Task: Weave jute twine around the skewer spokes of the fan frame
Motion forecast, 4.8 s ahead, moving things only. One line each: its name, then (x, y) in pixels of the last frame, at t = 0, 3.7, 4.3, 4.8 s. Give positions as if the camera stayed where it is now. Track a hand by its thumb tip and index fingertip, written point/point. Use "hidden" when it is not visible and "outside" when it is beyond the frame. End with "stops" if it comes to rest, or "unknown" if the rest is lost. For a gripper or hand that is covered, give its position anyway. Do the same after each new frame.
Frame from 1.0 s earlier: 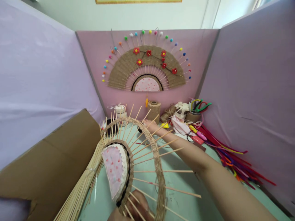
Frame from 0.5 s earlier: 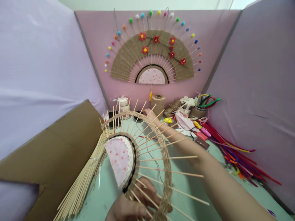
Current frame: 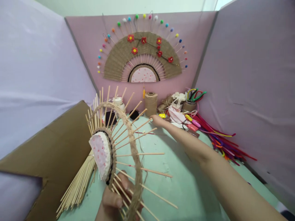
skewer fan frame with pink half-circle center: (116, 153) (139, 169) (147, 170) (147, 170)
left hand: (120, 206)/(125, 188) (153, 202)/(156, 188) (152, 147)/(149, 143) (161, 94)/(157, 93)
right hand: (148, 120)/(148, 118) (159, 113)/(160, 112) (157, 108)/(158, 107) unknown

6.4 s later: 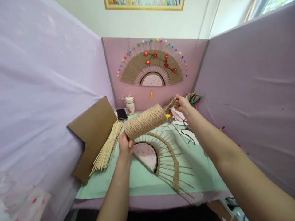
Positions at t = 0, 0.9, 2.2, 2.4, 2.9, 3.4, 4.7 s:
large spool of jute twine: (145, 122) (134, 115) (137, 119) (136, 118) (140, 121) (143, 120) (140, 118)
left hand: (129, 129)/(130, 134) (123, 132)/(121, 133) (122, 129)/(124, 135) (121, 130)/(124, 135) (124, 129)/(125, 133) (127, 134)/(124, 135) (124, 134)/(120, 136)
right hand: (176, 95)/(177, 98) (181, 106)/(183, 106) (173, 111)/(176, 109) (151, 120)/(149, 124) (210, 86)/(196, 89) (174, 113)/(178, 115) unknown

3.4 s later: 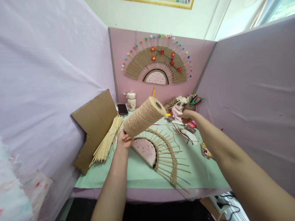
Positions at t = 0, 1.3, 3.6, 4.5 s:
large spool of jute twine: (144, 117) (141, 114) (124, 111) (132, 112)
left hand: (128, 128)/(125, 129) (125, 128)/(121, 130) (118, 128)/(113, 127) (121, 126)/(120, 124)

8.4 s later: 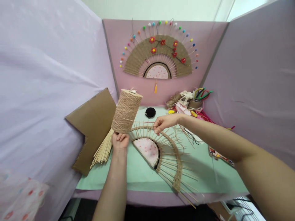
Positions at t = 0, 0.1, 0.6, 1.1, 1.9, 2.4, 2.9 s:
large spool of jute twine: (126, 112) (127, 111) (143, 119) (134, 114) (144, 118) (151, 128) (138, 113)
left hand: (120, 128)/(116, 125) (120, 128)/(115, 124) (129, 131)/(126, 127) (123, 129)/(119, 124) (129, 129)/(127, 125) (131, 127)/(130, 130) (127, 129)/(123, 128)
right hand: (157, 131)/(159, 133) (156, 117)/(159, 120) (202, 63)/(198, 70) (172, 94)/(174, 92) unknown

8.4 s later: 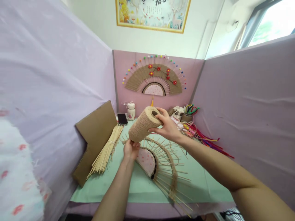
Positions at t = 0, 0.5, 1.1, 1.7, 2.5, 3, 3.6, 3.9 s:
large spool of jute twine: (145, 125) (159, 115) (157, 109) (155, 112) (157, 108) (156, 107) (156, 110) (158, 113)
left hand: (132, 136)/(131, 139) (133, 131)/(139, 130) (135, 138)/(136, 137) (135, 137)/(136, 137) (158, 111)/(151, 101) (156, 108)/(156, 101) (156, 112)/(152, 103) (144, 147)/(135, 138)
right hand: (149, 131)/(152, 121) (165, 119)/(169, 113) (157, 108)/(159, 103) (155, 111)/(157, 106) (164, 112)/(161, 112) (171, 115)/(172, 116) (172, 120)/(173, 119) (166, 149)/(164, 142)

